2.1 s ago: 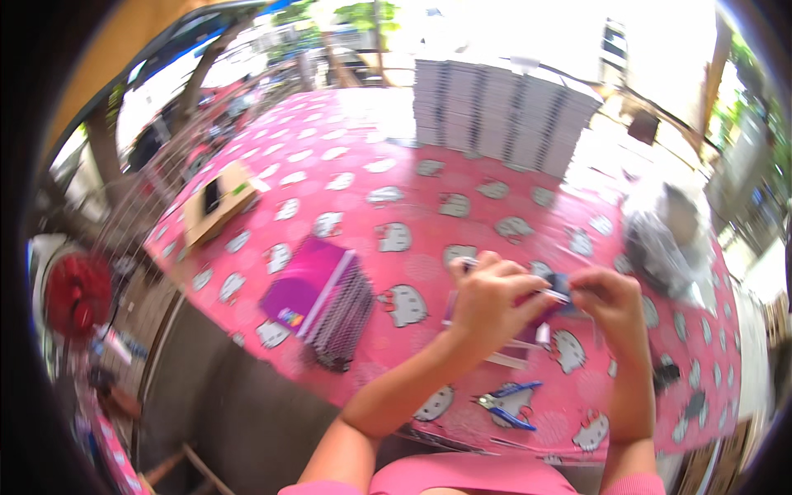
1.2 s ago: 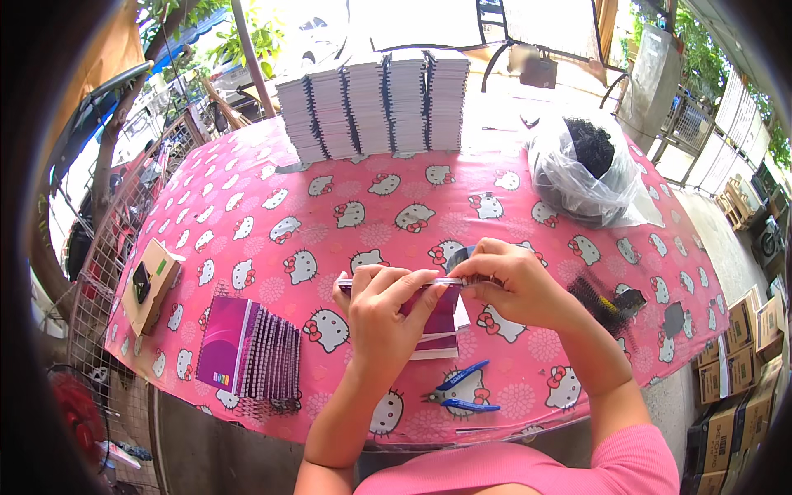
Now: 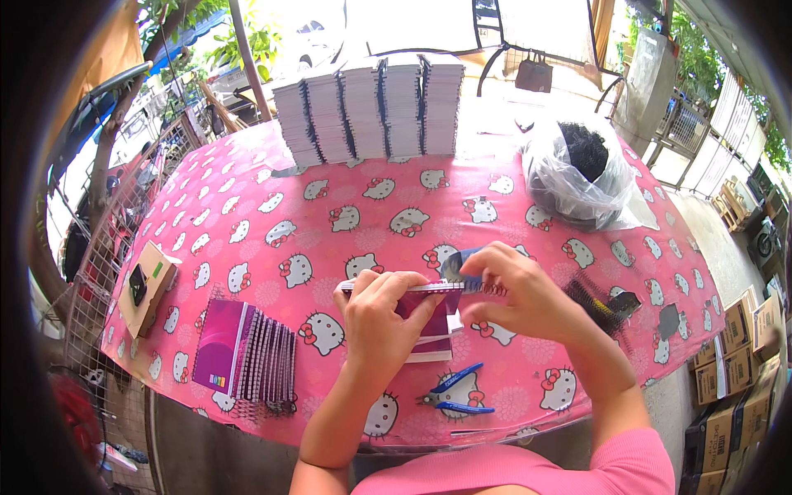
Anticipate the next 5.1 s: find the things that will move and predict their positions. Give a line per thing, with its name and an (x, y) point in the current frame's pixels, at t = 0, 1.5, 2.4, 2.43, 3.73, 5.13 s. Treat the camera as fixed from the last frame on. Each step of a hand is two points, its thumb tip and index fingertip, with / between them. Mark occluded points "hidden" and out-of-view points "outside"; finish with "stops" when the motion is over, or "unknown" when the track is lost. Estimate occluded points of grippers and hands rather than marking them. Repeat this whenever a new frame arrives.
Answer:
purple notebook: (403, 298) (420, 305) (364, 305) (365, 306) (161, 353) (227, 341)
purple notebook: hidden hidden hidden hidden (397, 314) (418, 304)
blue slide sandal: (476, 264) (474, 219) (492, 280) stops
black spiral coil: (470, 287) (448, 282) (414, 293) (420, 298) (163, 354) hidden
left hand: (435, 297)/(424, 283) (415, 284)/(395, 259) (417, 344)/(395, 340) (420, 349)/(404, 343) (113, 287)/(113, 266) (289, 351)/(262, 306)
right hand: (467, 292)/(470, 276) (487, 238)/(477, 214) (507, 351)/(507, 318) (496, 370)/(494, 338) (597, 248)/(601, 239) (416, 281)/(419, 263)

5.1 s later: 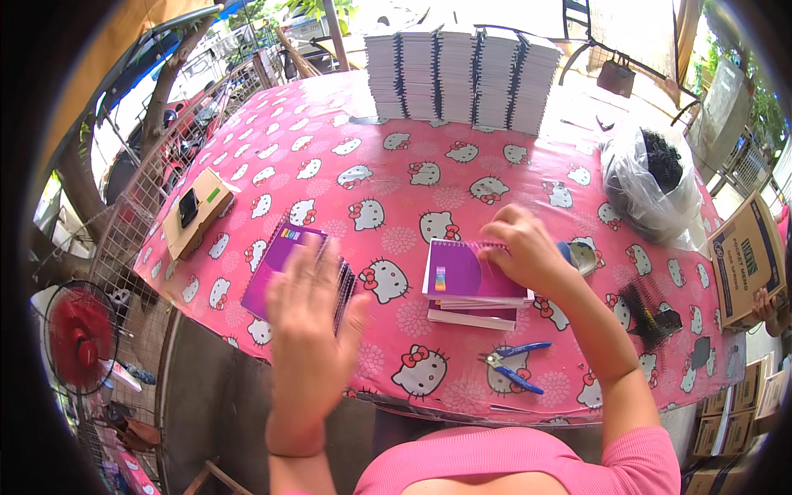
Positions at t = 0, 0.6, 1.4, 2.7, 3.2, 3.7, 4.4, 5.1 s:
blue slide sandal: (569, 259) (569, 259) (569, 259) (569, 259) (552, 264) (540, 224) (519, 222) (542, 261)
black spiral coil: hidden hidden (645, 286) (537, 267) (560, 286) (543, 264) (490, 266) (495, 282)
left hand: (344, 298)/(324, 247) (423, 284)/(397, 239) (495, 264)/(491, 253) (499, 272)/(495, 256) (504, 275)/(493, 253) (507, 276)/(488, 258) (433, 268)/(420, 236) (473, 323)/(481, 311)
right hand: (479, 248)/(484, 231) (515, 254)/(526, 237) (640, 251)/(641, 245) (526, 268)/(532, 253) (564, 272)/(567, 244) (547, 242)/(542, 216) (512, 246)/(501, 210) (497, 378)/(499, 348)

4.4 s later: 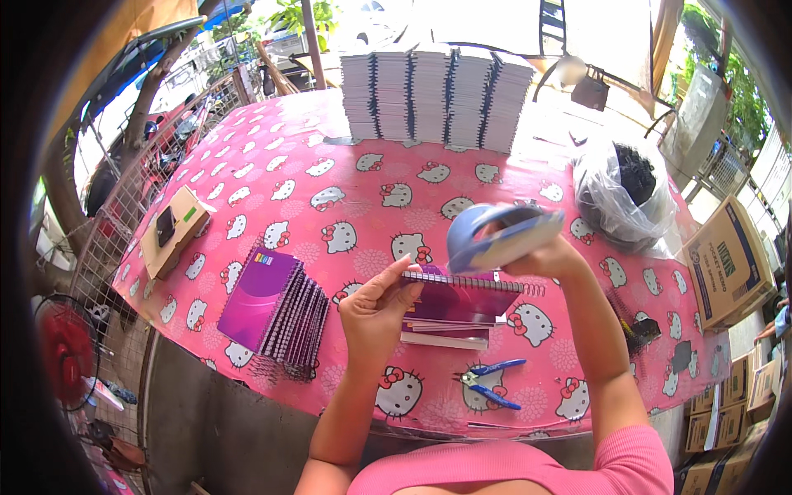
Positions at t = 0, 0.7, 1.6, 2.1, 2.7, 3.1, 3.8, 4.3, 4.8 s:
purple notebook: (455, 298) (445, 294) (253, 290) (258, 289) (248, 294) stops
blue slide sandal: (501, 238) (524, 275) stops
blue-handled cutting pliers: (488, 382) (486, 385) (461, 394) (481, 388) stops
black spiral coil: (473, 281) (477, 297) (229, 261) hidden hidden hidden hidden hidden hidden
left hand: (416, 282)/(404, 251) (456, 336)/(464, 325) (202, 294)/(206, 321) (194, 312)/(219, 297) (253, 404)/(228, 354) (419, 271)/(422, 253) (470, 281)/(470, 266) (480, 278)/(475, 267) (472, 279)/(466, 261)
right hand: (495, 261)/(484, 225) (481, 391)/(482, 361) (447, 410)/(450, 380) (275, 221)/(285, 231) (633, 182)/(660, 195) (663, 209)/(683, 195) (608, 303)/(614, 289) (515, 277)/(515, 254) (511, 279)/(498, 265)

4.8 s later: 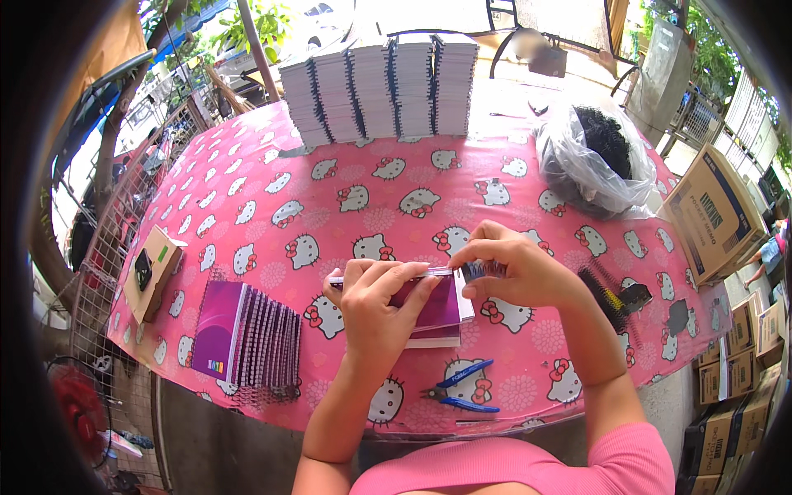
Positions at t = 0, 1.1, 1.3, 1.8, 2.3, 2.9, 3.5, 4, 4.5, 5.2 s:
purple notebook: (396, 288) (421, 287) (430, 281) (428, 293) (435, 290) (417, 297) (409, 300) (404, 311) (235, 339) (230, 323)
blue slide sandal: (485, 265) (493, 223) (511, 237) (473, 208) (469, 215) (507, 251) stops
blue-handled cutting pliers: (459, 391) (459, 391) (459, 391) (459, 391) (459, 391) (459, 391) (493, 355) (465, 373) (476, 376) (476, 376)
black spiral coil: (483, 269) (495, 275) (499, 275) (460, 271) (444, 270) (426, 264) (439, 303) (437, 314) (237, 328) (203, 314)
left hand: (429, 281)/(419, 265) (453, 282)/(434, 268) (461, 279)/(439, 255) (413, 277)/(389, 254) (396, 286)/(384, 256) (405, 290)/(396, 268) (429, 339)/(418, 324) (408, 347)/(406, 345) (206, 352)/(179, 348) (171, 355)/(195, 340)
right hand: (471, 275)/(455, 264) (511, 244)/(513, 220) (513, 226)/(505, 217) (467, 233)/(455, 207) (497, 226)/(493, 201) (448, 334)/(451, 288) (485, 378)/(488, 339) (470, 368)/(456, 368) (380, 360)/(349, 337) (243, 289)/(250, 253)

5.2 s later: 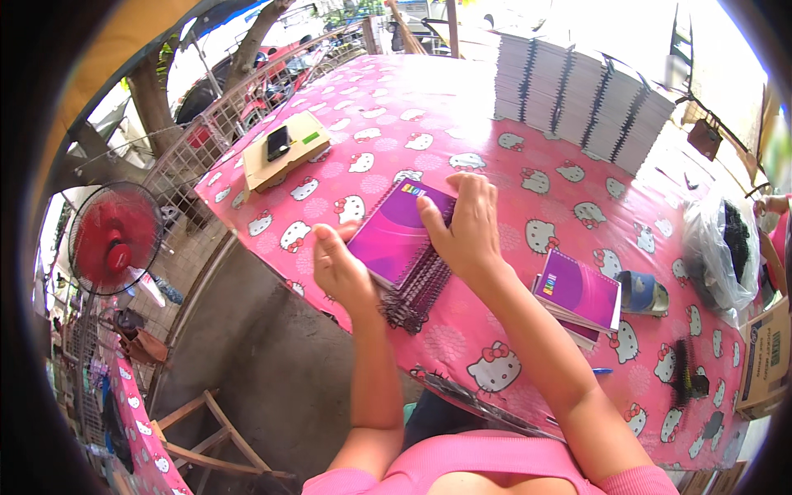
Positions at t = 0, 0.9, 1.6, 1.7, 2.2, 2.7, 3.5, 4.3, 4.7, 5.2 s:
purple notebook: (579, 290) (606, 288) (598, 289) (594, 287) (606, 289) (612, 291) hidden (621, 290) (607, 298) (610, 295)
blue slide sandal: (639, 293) (639, 293) (639, 293) (639, 293) (639, 293) (639, 293) (639, 293) (639, 293) (637, 286) (650, 276)
black spiral coil: hidden hidden hidden hidden (690, 338) hidden hidden hidden (652, 326) (645, 307)
left hand: (309, 232)/(341, 230) (560, 277)/(540, 230) (594, 290)/(605, 258) (593, 287)/(601, 272) (590, 285)/(597, 268) (581, 271)/(579, 256) (627, 284)/(621, 271) (603, 300)/(612, 282) (612, 309)/(614, 290) (616, 302)/(616, 279)
right hand: (436, 207)/(460, 178) (625, 298)/(633, 291) (590, 308)/(606, 288) (610, 318)/(627, 296) (689, 339)/(692, 342) (633, 300)/(638, 272) (594, 259)/(594, 256) (624, 307)/(633, 297) (644, 308)/(652, 291) (657, 291)/(657, 268)

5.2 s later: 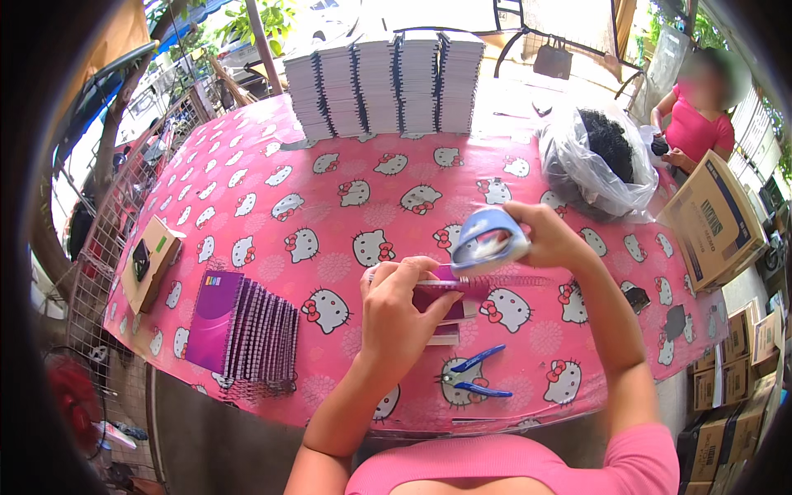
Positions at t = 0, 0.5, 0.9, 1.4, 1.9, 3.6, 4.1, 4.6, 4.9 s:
purple notebook: (427, 296) (426, 293) (428, 296) (424, 298) (438, 301) (431, 299) (437, 287) (413, 264) (417, 292)
blue slide sandal: (490, 241) (496, 256) (491, 253) (491, 253) (495, 255) (496, 270) stops
black spiral coil: (489, 282) (493, 280) (471, 285) (462, 288) (509, 292) (447, 278) (450, 275) (431, 255) (438, 290)
left hand: (451, 292)/(434, 272) (441, 290)/(433, 268) (439, 293)/(433, 275) (436, 295)/(431, 279) (447, 299)/(443, 274) (421, 303)/(409, 290) (419, 305)/(405, 292) (409, 315)/(390, 312) (429, 335)/(412, 330)
right hand: (510, 250)/(499, 227) (505, 251)/(500, 237) (470, 284)/(473, 269) (461, 294)/(469, 284) (518, 268)/(521, 246) unknown

